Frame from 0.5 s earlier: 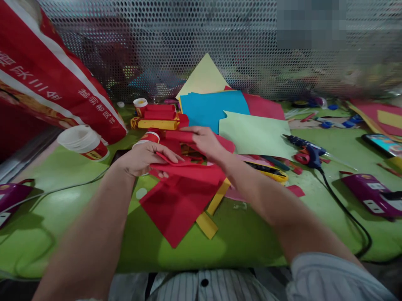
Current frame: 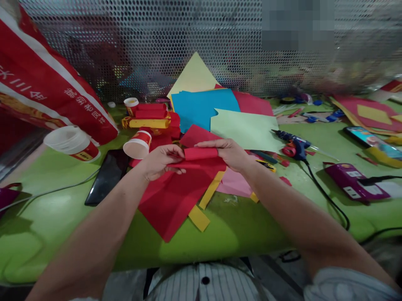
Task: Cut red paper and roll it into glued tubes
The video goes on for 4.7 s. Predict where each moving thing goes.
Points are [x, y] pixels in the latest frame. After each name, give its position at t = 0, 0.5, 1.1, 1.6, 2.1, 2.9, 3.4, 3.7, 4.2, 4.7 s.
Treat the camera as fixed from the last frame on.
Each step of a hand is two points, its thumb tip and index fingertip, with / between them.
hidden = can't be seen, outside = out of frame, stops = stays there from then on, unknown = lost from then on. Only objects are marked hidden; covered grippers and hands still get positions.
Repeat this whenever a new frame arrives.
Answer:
red paper sheet: [193, 166] [194, 162] [195, 149] [198, 153] [203, 154] [200, 174] [189, 166] [188, 170] [193, 157] [199, 146]
red paper tube: [201, 153] [201, 149] [202, 135] [202, 135] [202, 135] [202, 135] [202, 135] [205, 141] hidden hidden
left hand: [186, 161]/[181, 158] [186, 158]/[179, 154] [182, 151]/[179, 145] [186, 153]/[187, 150] [190, 157]/[189, 154] [191, 167]/[194, 160] [188, 165]/[189, 161] [187, 165]/[191, 162] [188, 155]/[191, 148] [189, 149]/[191, 147]
right hand: [205, 153]/[196, 147] [208, 150]/[198, 143] [221, 129]/[220, 134] [220, 145]/[221, 151] [221, 151]/[219, 152] [222, 168]/[222, 170] [220, 152]/[213, 142] [210, 148]/[206, 142] [212, 170]/[200, 169] [211, 159]/[217, 165]

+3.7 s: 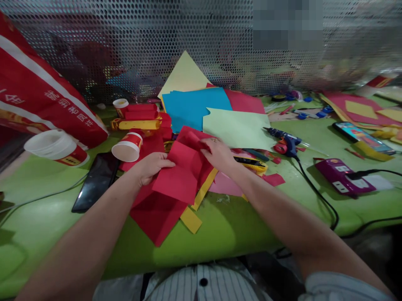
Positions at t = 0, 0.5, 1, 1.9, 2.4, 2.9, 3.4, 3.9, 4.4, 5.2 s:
red paper sheet: [179, 172] [184, 158] [189, 147] [188, 147] [192, 147] [193, 146] [192, 148] [195, 152] [199, 156] [196, 156]
left hand: [178, 167]/[182, 163] [178, 157]/[182, 149] [178, 151]/[181, 149] [184, 162]/[185, 155] [178, 153]/[186, 157] [169, 161]/[188, 156] [183, 163]/[186, 161] [187, 166]/[190, 165] [191, 169]/[195, 164] [192, 170]/[197, 163]
right hand: [202, 149]/[198, 142] [203, 172]/[191, 171] [201, 160]/[208, 166] [215, 150]/[208, 149] [210, 155]/[209, 158] [209, 157]/[212, 158] [208, 159]/[214, 159] [205, 165]/[200, 138] [206, 166]/[199, 164] [203, 166]/[197, 164]

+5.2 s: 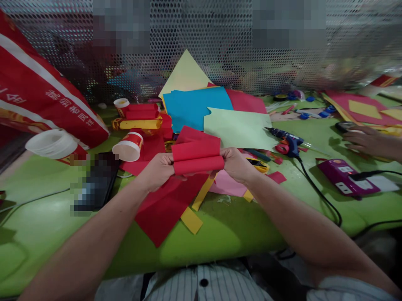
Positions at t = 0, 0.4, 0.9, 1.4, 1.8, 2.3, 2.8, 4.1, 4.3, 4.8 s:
red paper sheet: [197, 156] [197, 155] [198, 154] [193, 161] [190, 160] [198, 155] [199, 158] [196, 147] [202, 148] [221, 179]
left hand: [193, 170]/[198, 163] [193, 168]/[198, 161] [193, 169]/[196, 159] [188, 157]/[171, 171] [177, 145]/[179, 148] [191, 156]/[193, 158] [194, 161]/[194, 168] [196, 161]/[193, 162] [201, 165]/[199, 168] [203, 190]/[213, 185]
right hand: [204, 166]/[198, 164] [203, 166]/[198, 166] [203, 167]/[197, 161] [232, 137]/[205, 158] [212, 151]/[204, 133] [210, 149]/[222, 161] [215, 147]/[218, 146] [222, 145]/[211, 149] [198, 169]/[201, 166] [216, 182]/[210, 184]

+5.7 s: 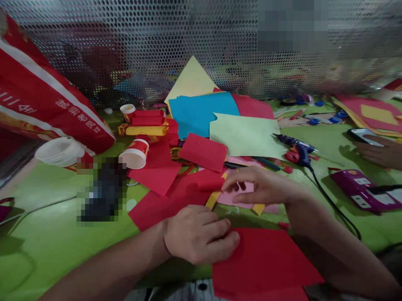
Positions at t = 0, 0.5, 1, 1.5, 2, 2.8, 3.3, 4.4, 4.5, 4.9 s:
red paper sheet: [261, 263] [215, 172] [205, 165] [197, 163] [200, 158] [200, 163] [203, 164] [204, 161] [198, 155] [209, 158]
left hand: [229, 240]/[236, 239] [213, 185]/[210, 190] [195, 162]/[205, 175] [189, 158]/[190, 159] [203, 169]/[200, 166] [207, 182]/[204, 172] [205, 180]/[203, 169] [201, 172]/[200, 167] [199, 168]/[198, 162] [200, 166]/[202, 169]

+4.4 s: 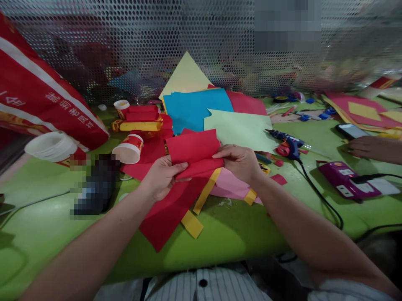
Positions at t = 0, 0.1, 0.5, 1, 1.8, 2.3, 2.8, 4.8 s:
red paper sheet: [195, 154] [190, 148] [200, 150] [230, 126] [226, 132] [231, 123] [226, 131] [210, 146]
scissors with orange and yellow handles: [170, 149] [170, 149] [170, 149] [170, 149] [178, 151] [164, 125] [165, 131] [180, 156]
left hand: [192, 164]/[191, 159] [190, 160]/[190, 155] [191, 158]/[194, 162] [172, 174]/[175, 178] [174, 157]/[177, 153] [161, 122]/[174, 109] [180, 137]/[171, 125] [207, 164]/[186, 138]
right hand: [215, 159]/[214, 156] [219, 152]/[214, 145] [208, 157]/[207, 156] [231, 137]/[234, 138] [228, 139]/[229, 139] [232, 135]/[233, 134] [227, 138]/[229, 138] [217, 149]/[216, 145]

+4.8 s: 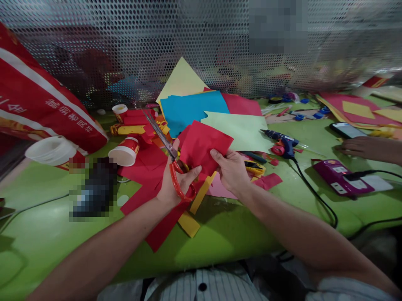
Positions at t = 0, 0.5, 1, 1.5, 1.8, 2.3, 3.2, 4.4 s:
red paper sheet: [204, 147] [204, 147] [233, 123] [227, 127] [221, 132] [219, 133] [219, 132] [214, 135]
scissors with orange and yellow handles: [174, 157] [173, 157] [175, 153] [186, 163] [189, 163] stops
left hand: [202, 165]/[181, 140] [203, 165]/[186, 139] [177, 156]/[169, 175] [181, 170]/[186, 164] [180, 176]/[189, 166] [180, 174]/[188, 161] [175, 174]/[184, 161] [178, 174]/[185, 171]
right hand: [211, 150]/[210, 146] [211, 151]/[207, 149] [235, 133]/[236, 131] [230, 137]/[231, 138] [224, 141]/[224, 141] [223, 143]/[225, 140] [224, 142]/[224, 140] [218, 147]/[219, 143]

